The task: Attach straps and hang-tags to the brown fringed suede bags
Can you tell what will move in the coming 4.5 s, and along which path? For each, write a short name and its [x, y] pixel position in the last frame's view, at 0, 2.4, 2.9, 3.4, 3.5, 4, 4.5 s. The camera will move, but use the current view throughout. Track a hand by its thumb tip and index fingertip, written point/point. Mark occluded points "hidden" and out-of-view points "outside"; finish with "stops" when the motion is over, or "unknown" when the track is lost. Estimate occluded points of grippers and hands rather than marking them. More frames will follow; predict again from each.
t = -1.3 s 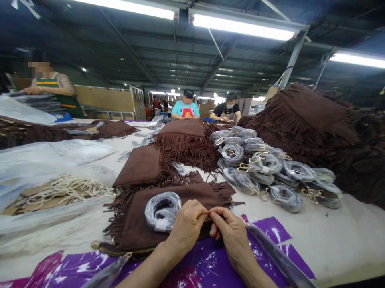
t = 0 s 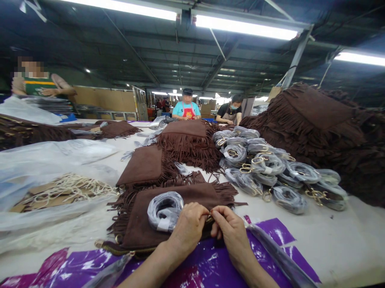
brown fringed suede bag: [168, 216] [176, 216] [176, 216] [176, 216] [176, 216] [179, 209] [175, 211]
coiled strap in plastic wrap: [165, 210] [168, 228] [180, 245] [208, 270] [217, 277] [229, 287] [230, 286]
left hand: [203, 213]/[208, 218] [181, 258]/[184, 250] [196, 265]/[198, 239] [209, 281]/[218, 253] [188, 263]/[199, 243] [162, 223]/[163, 228] [161, 195]/[158, 200]

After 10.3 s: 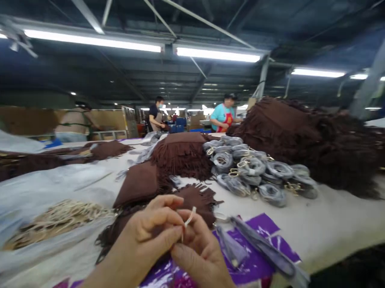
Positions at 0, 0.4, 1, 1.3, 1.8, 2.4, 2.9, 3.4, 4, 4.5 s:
brown fringed suede bag: [158, 220] [160, 228] [164, 224] [166, 220] [173, 219] [170, 223] [167, 221] [164, 220] [164, 221] [166, 217]
kraft hang-tag with string: [188, 228] [230, 249] [276, 272] [272, 260] [270, 264] [271, 267] [268, 269] [267, 271] [268, 274] [261, 272]
left hand: [175, 226]/[177, 232] [215, 224]/[218, 226] [212, 215]/[218, 218] [216, 215]/[221, 219] [230, 223]/[235, 217] [227, 208]/[222, 219] [211, 217]/[213, 220] [209, 214]/[214, 216] [215, 212]/[214, 211] [214, 205]/[211, 204]

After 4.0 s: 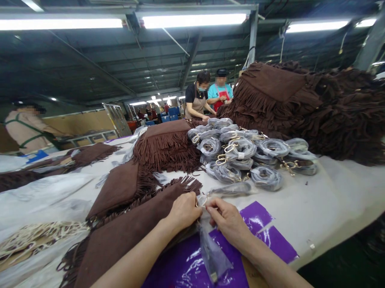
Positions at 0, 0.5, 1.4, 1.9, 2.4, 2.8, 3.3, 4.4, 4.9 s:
kraft hang-tag with string: [255, 274] [246, 273] [239, 268] [239, 266] [239, 266] [239, 266] [241, 266] [229, 254] [230, 254]
left hand: [197, 209]/[197, 207] [195, 202]/[192, 201] [194, 202]/[193, 202] [186, 211]/[193, 203] [191, 207]/[196, 211] [190, 207]/[193, 211] [187, 210]/[192, 211] [182, 200]/[184, 203] [192, 205]/[195, 206]
right hand: [209, 208]/[208, 214] [202, 208]/[200, 215] [198, 208]/[197, 214] [197, 210]/[194, 215] [197, 210]/[195, 215] [198, 210]/[196, 215] [199, 211]/[198, 210] [195, 206]/[190, 210] [198, 204]/[193, 209]

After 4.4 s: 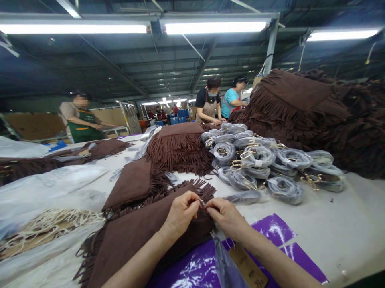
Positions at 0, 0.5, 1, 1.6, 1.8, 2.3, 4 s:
brown fringed suede bag: [150, 230] [149, 234] [149, 234] [149, 234] [149, 234] [149, 234] [160, 244]
kraft hang-tag with string: [248, 266] [248, 266] [238, 257] [239, 245] [227, 233] [207, 232] hidden
left hand: [198, 202]/[200, 206] [207, 209]/[210, 210] [207, 209]/[208, 209] [209, 216]/[204, 216] [210, 219]/[204, 219] [221, 271]/[225, 252] [134, 272]/[143, 265]
right hand: [210, 210]/[205, 214] [213, 209]/[207, 214] [218, 212]/[215, 215] [228, 226]/[230, 225] [226, 226]/[225, 220] [209, 228]/[213, 220] unknown

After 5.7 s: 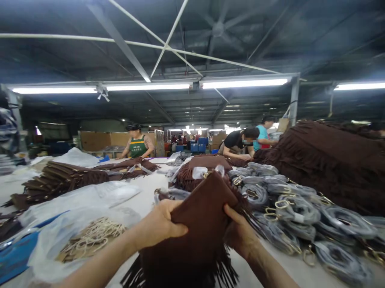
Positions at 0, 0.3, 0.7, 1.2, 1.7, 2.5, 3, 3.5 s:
brown fringed suede bag: [192, 236] [216, 275] outside [206, 238] [195, 261] [192, 259] [193, 262] [197, 261]
left hand: [186, 231]/[193, 219] [200, 284]/[211, 254] outside [176, 229]/[182, 227] outside/[191, 269] outside outside [190, 285]/[191, 282]
right hand: [224, 206]/[218, 203] [252, 205]/[244, 199] [281, 201]/[270, 195] [267, 254]/[267, 252] outside/[246, 280] outside outside [265, 263]/[267, 272]

